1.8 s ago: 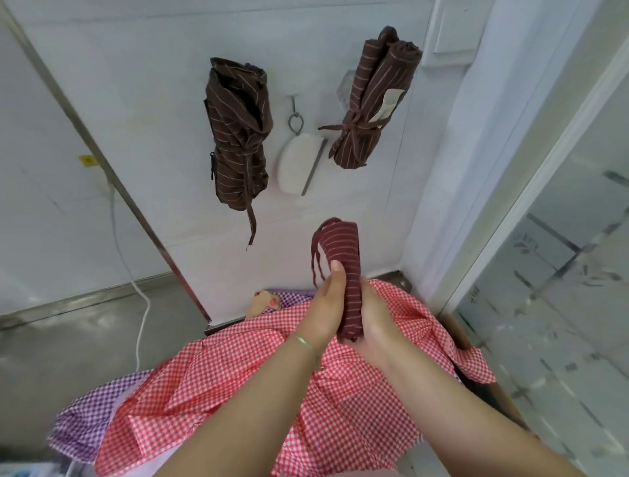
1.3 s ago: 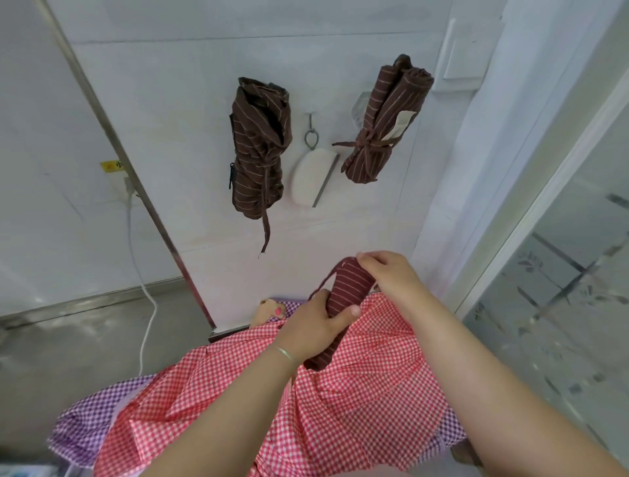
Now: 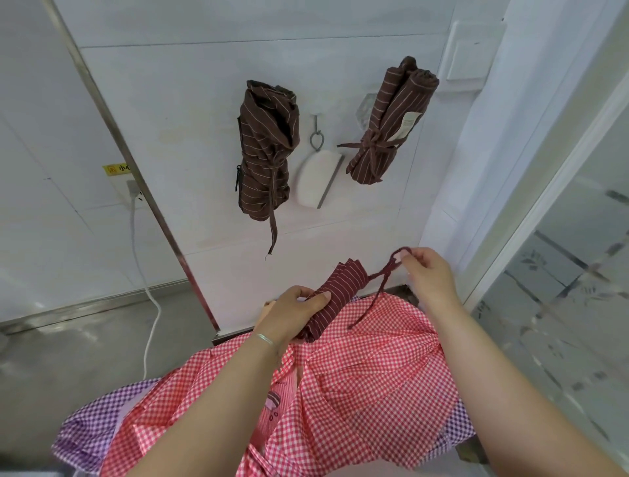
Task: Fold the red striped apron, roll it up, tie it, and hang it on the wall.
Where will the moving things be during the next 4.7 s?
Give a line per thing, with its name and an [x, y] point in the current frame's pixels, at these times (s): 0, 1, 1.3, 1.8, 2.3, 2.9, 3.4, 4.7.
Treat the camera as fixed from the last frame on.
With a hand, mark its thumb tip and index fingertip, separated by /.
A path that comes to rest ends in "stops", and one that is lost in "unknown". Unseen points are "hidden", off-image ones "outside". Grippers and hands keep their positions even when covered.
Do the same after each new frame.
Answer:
red striped apron: [332, 297] [358, 297] [337, 286] [388, 291] [363, 316] [361, 270] [365, 314] [335, 271]
left hand: [334, 288]/[321, 295] [347, 277]/[350, 300] [329, 272]/[330, 289] [363, 271]/[365, 293] [355, 283]/[349, 295] [341, 266]/[352, 282] [363, 327]/[369, 338] [328, 280]/[335, 288]
right hand: [402, 252]/[398, 256] [362, 222]/[356, 246] [372, 278]/[385, 295] [358, 261]/[380, 273] [357, 289]/[369, 297] [365, 292]/[363, 312] [368, 297]/[373, 304] [361, 264]/[361, 277]

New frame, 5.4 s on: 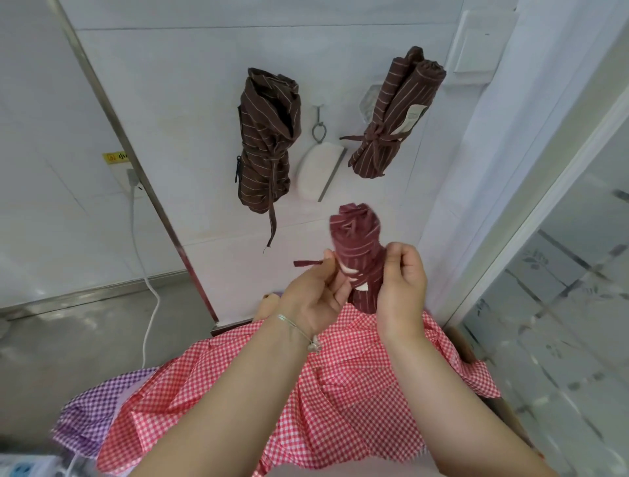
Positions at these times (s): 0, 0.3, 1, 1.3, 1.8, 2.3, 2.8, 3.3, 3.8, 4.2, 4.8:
red striped apron: [360, 256] [335, 291] [331, 311] [327, 325] [370, 319] [349, 339] [357, 355] [348, 336] [341, 341] [339, 345] [328, 335]
right hand: [390, 245]/[379, 254] [351, 267]/[349, 272] [343, 274]/[351, 282] [335, 280]/[347, 287] [348, 269]/[345, 264] [339, 294]/[324, 287] [338, 299]/[339, 288] [350, 303]/[343, 318] [353, 314]/[341, 306] [343, 309]/[340, 306] [350, 297]/[350, 293]

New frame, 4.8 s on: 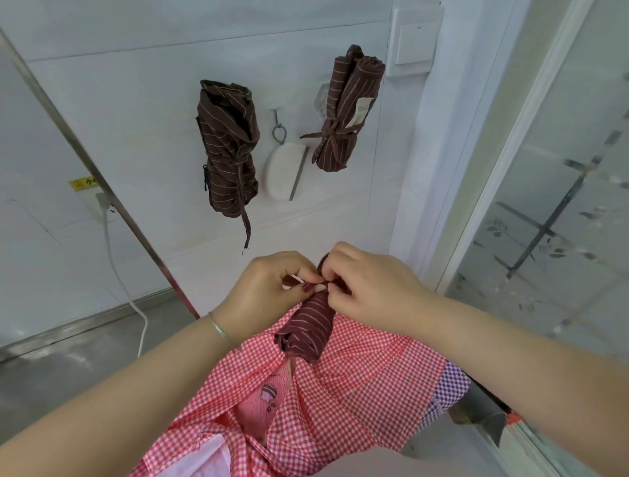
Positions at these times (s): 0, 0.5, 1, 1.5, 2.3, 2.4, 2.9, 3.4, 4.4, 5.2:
red striped apron: [311, 320] [323, 320] [328, 288] [326, 271] [339, 285] [333, 289] [332, 303] [329, 302] [332, 325] [331, 324]
left hand: [316, 285]/[319, 281] [326, 278]/[332, 274] [324, 256]/[333, 252] [317, 249]/[329, 245] [320, 256]/[327, 254] [320, 249]/[315, 242] [330, 277]/[330, 268] [331, 263]/[333, 264] [327, 290]/[332, 289] [321, 296]/[332, 286]
right hand: [326, 281]/[326, 278] [340, 278]/[340, 274] [347, 257]/[343, 269] [341, 234]/[332, 252] [330, 250]/[332, 256] [333, 251]/[332, 259] [320, 261]/[321, 265] [331, 258]/[322, 252] [334, 277]/[336, 282] [329, 280]/[331, 291]

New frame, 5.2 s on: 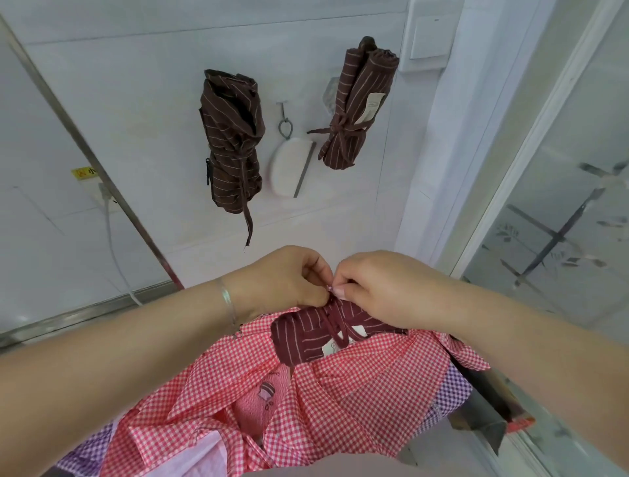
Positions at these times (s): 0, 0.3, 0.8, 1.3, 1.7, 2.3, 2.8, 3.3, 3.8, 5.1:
red striped apron: [332, 329] [329, 315] [352, 292] [347, 287] [340, 293] [325, 104] [209, 16] outside outside outside
left hand: [322, 298]/[334, 289] [330, 280]/[332, 277] [327, 250]/[331, 246] [311, 240]/[318, 239] [310, 247]/[314, 250] [285, 108]/[282, 78] [164, 7]/outside outside outside [226, 109]/[241, 105]
right hand: [332, 283]/[333, 293] [332, 270]/[336, 280] [334, 253]/[330, 257] [323, 238]/[338, 247] [338, 249]/[345, 259] [328, 79]/[310, 83] [206, 0]/[210, 19] outside outside [272, 111]/[258, 95]

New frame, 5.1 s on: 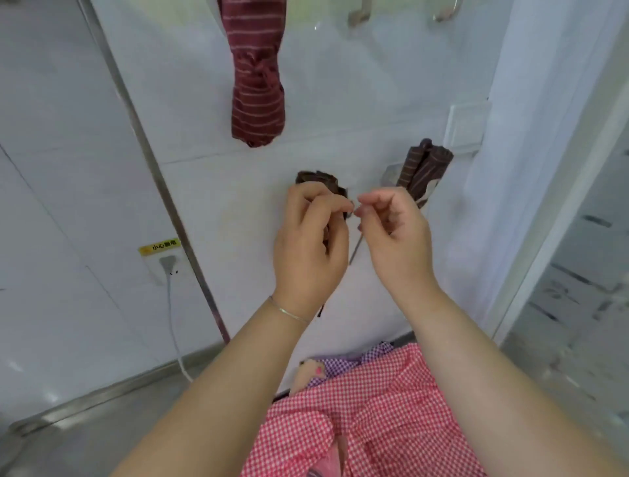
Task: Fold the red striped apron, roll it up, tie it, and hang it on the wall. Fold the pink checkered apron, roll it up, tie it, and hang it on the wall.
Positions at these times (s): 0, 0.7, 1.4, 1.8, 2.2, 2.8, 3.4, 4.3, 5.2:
pink checkered apron: [354, 418] [355, 473] outside outside outside outside outside outside outside
left hand: [336, 217]/[347, 212] [362, 458]/[342, 471] outside [365, 406]/[374, 404] outside [320, 406]/[317, 424] [391, 430]/[368, 450] [345, 353]/[349, 364] [377, 352]/[374, 373]
right hand: [366, 213]/[364, 205] outside [451, 407]/[446, 419] outside outside/[497, 476] outside outside outside outside

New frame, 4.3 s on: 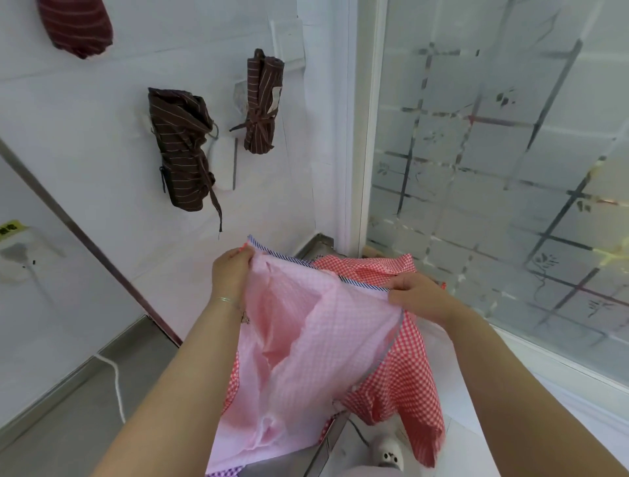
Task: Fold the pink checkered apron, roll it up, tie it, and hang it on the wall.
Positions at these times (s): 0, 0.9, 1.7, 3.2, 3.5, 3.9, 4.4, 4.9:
pink checkered apron: [319, 349] [321, 328] [338, 360] [370, 386] [418, 395] [473, 407] [505, 446] [528, 447]
left hand: [251, 245]/[258, 253] [275, 231]/[277, 243] [329, 264]/[322, 280] [417, 308]/[409, 336] [441, 298]/[463, 318] [462, 282]/[479, 307] [491, 319]/[508, 345] [508, 299]/[513, 325]
right hand: [388, 297]/[389, 304] [427, 277]/[420, 269] [346, 268]/[336, 275] [401, 235]/[410, 281] [484, 243]/[463, 288] [518, 269]/[521, 350] [531, 328]/[512, 335] [530, 371]/[533, 394]

